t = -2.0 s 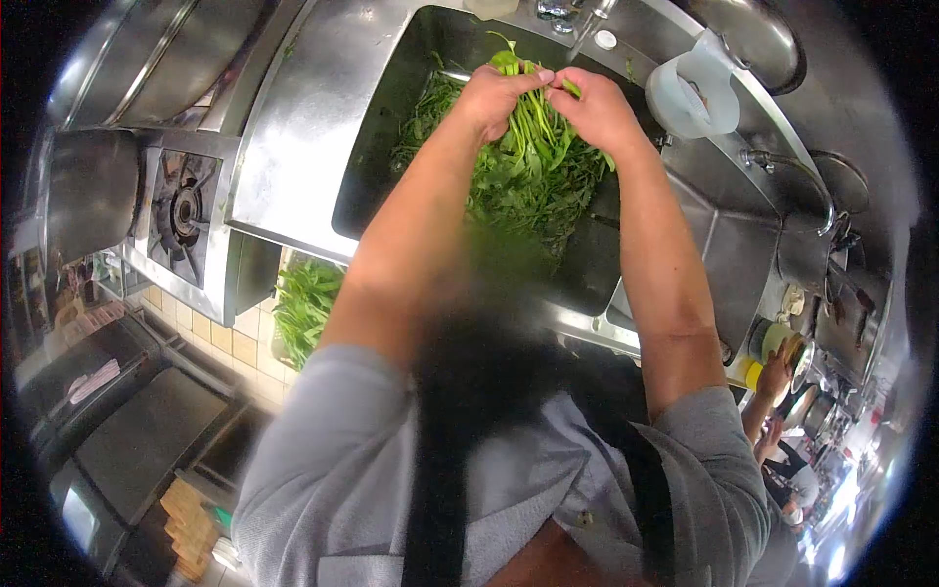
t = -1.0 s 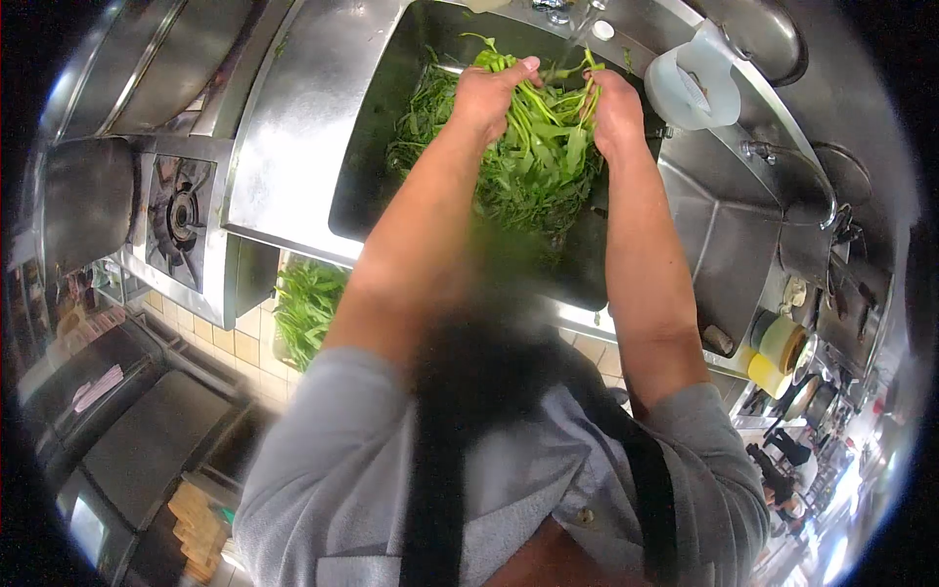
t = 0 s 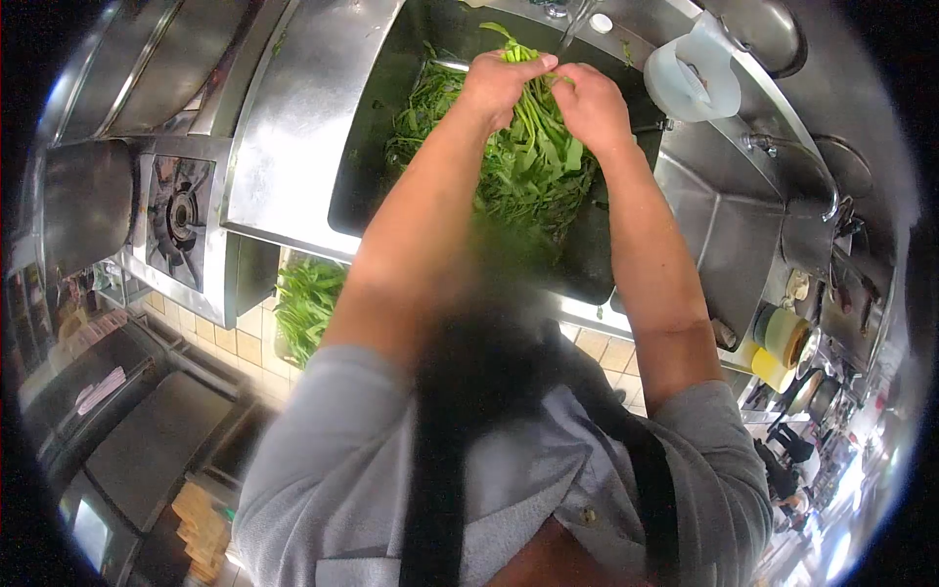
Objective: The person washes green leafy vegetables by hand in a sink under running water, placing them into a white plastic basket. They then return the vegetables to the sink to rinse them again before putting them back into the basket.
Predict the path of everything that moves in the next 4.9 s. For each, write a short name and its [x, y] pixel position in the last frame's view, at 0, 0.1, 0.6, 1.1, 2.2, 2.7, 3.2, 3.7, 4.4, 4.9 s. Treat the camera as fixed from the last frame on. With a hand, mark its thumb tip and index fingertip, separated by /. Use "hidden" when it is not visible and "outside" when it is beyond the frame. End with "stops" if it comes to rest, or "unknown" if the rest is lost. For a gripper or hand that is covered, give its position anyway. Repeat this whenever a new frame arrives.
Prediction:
bunch of leafy greens: [534, 112] [538, 109] [543, 112] [445, 191] [300, 274] hidden hidden hidden hidden hidden
left hand: [550, 57]/[548, 59] [544, 52]/[542, 59] [541, 48]/[549, 50] [445, 146]/[430, 139] [285, 249]/[279, 232] [299, 262]/[276, 257] [535, 43]/[536, 42] [575, 68]/[569, 52] [327, 153]/[296, 133] [328, 152]/[297, 132]
right hand: [559, 77]/[557, 69] [583, 63]/[574, 64] [549, 79]/[563, 78] [548, 19]/[539, 26] [543, 66]/[539, 62] [577, 30]/[556, 26] [596, 232]/[593, 225] [593, 248]/[592, 240] [457, 70]/[450, 72] [427, 152]/[422, 144]

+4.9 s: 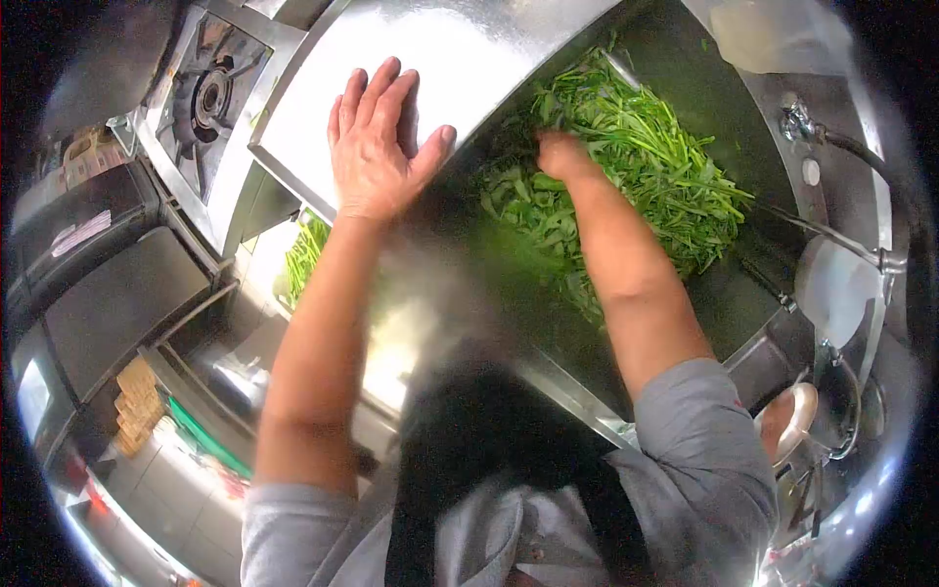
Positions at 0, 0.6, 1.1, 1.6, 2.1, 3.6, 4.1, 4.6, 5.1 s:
small bunch of leafy greens: hidden [707, 168] [753, 253] [761, 250] [747, 242] [758, 261] [772, 275] [757, 220] [301, 297]
left hand: [445, 126]/[411, 72] [449, 123]/[414, 71] [779, 222]/[774, 209] [786, 223]/[785, 209] [767, 205]/[760, 194] [786, 212]/[773, 204] [716, 182]/[697, 181] [775, 250]/[766, 159] [296, 289]/[282, 272]
right hand: [542, 150]/[539, 134] [732, 141]/[713, 129] [768, 221]/[758, 207] [777, 230]/[765, 223] [769, 228]/[762, 209] [774, 239]/[769, 226] [838, 252]/[825, 236] [816, 168]/[794, 141] [692, 169]/[682, 162]

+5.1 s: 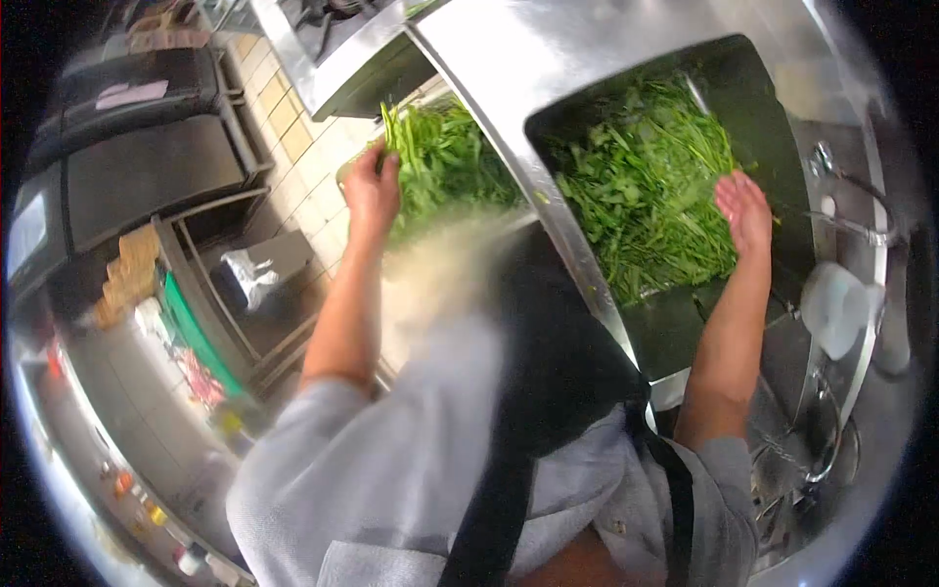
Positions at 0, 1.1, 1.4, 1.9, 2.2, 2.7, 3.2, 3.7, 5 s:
large bunch of leafy greens: hidden hidden hidden hidden [624, 154] [645, 186] [654, 191] [664, 210] [765, 209]
left hand: [397, 153]/[386, 137] [587, 36]/outside unknown
right hand: [740, 172]/[731, 168] [599, 166]/[616, 141] [576, 163]/[595, 132] [647, 174]/[659, 159] [616, 161]/[640, 152] [633, 185]/[640, 173] [644, 187]/[652, 184] [656, 205]/[661, 200] [803, 226]/[801, 218]

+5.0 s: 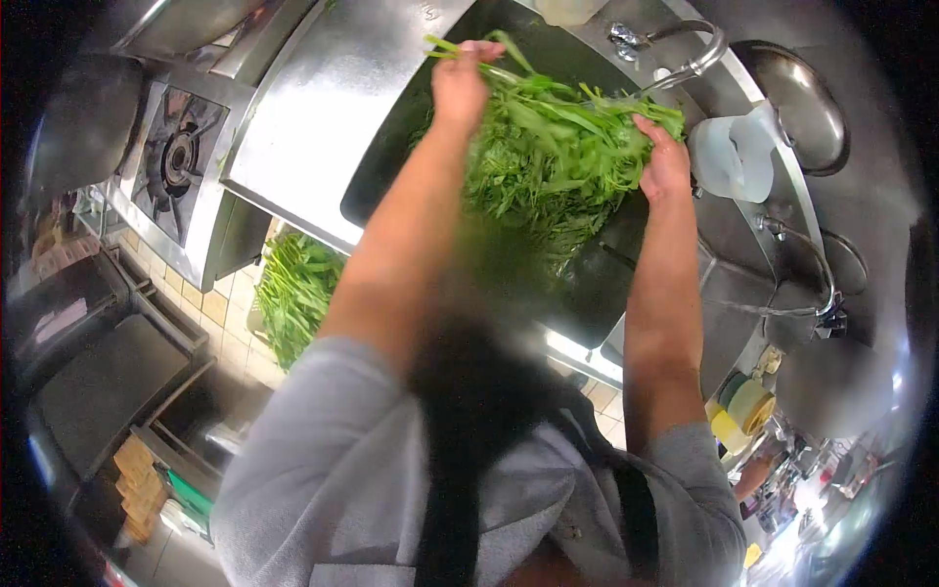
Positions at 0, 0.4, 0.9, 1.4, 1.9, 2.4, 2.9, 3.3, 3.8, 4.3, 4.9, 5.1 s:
large bunch of leafy greens: [587, 129] [605, 138] [600, 112] [622, 142] [629, 151] [690, 186] [640, 167] [639, 162] [654, 172] [641, 171] [611, 145] [602, 153]
left hand: [471, 41]/[497, 48] [621, 100]/[604, 77] [600, 83]/[605, 70] [616, 99]/[602, 67] [608, 111]/[602, 79] [506, 108]/[493, 102] [506, 178]/[517, 149] [617, 119]/[626, 94] [622, 88]/[625, 78] [570, 212]/[552, 158] [624, 111]/[618, 103] [624, 122]/[621, 107]
right hand: [636, 114]/[635, 109] [616, 77]/[613, 83] [621, 135]/[634, 90] [652, 165]/[661, 119] [667, 174]/[670, 133] [716, 195]/[717, 167] [664, 171]/[670, 144] [662, 175]/[666, 144] [683, 186]/[684, 159] [659, 176]/[663, 153] [636, 179]/[649, 142] [625, 195]/[630, 153]

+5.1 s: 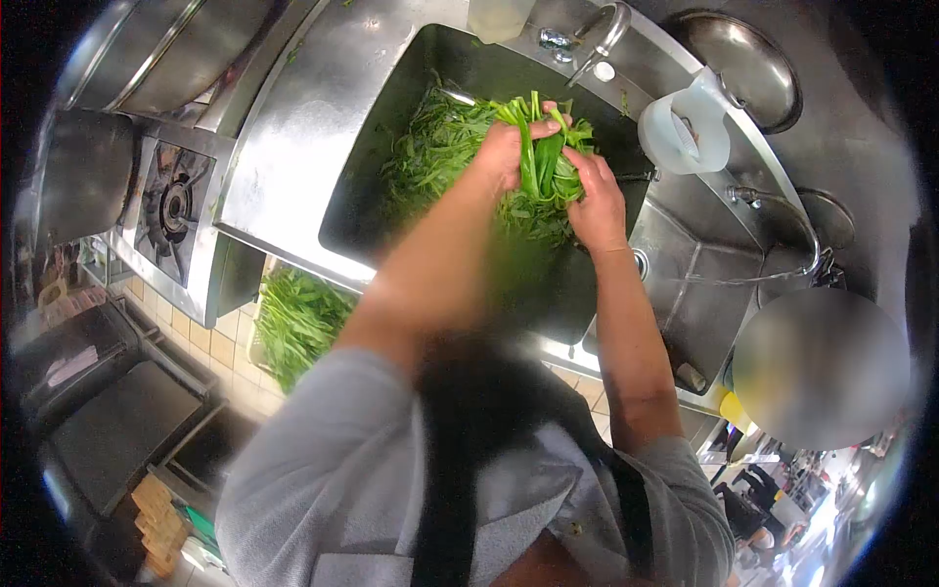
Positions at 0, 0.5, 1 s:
large bunch of leafy greens: [543, 153] [520, 160] [476, 174]
left hand: [556, 119]/[554, 106] [535, 122]/[538, 100] [485, 149]/[490, 104]
right hand: [574, 189]/[568, 147] [550, 134]/[547, 117] [485, 139]/[490, 126]

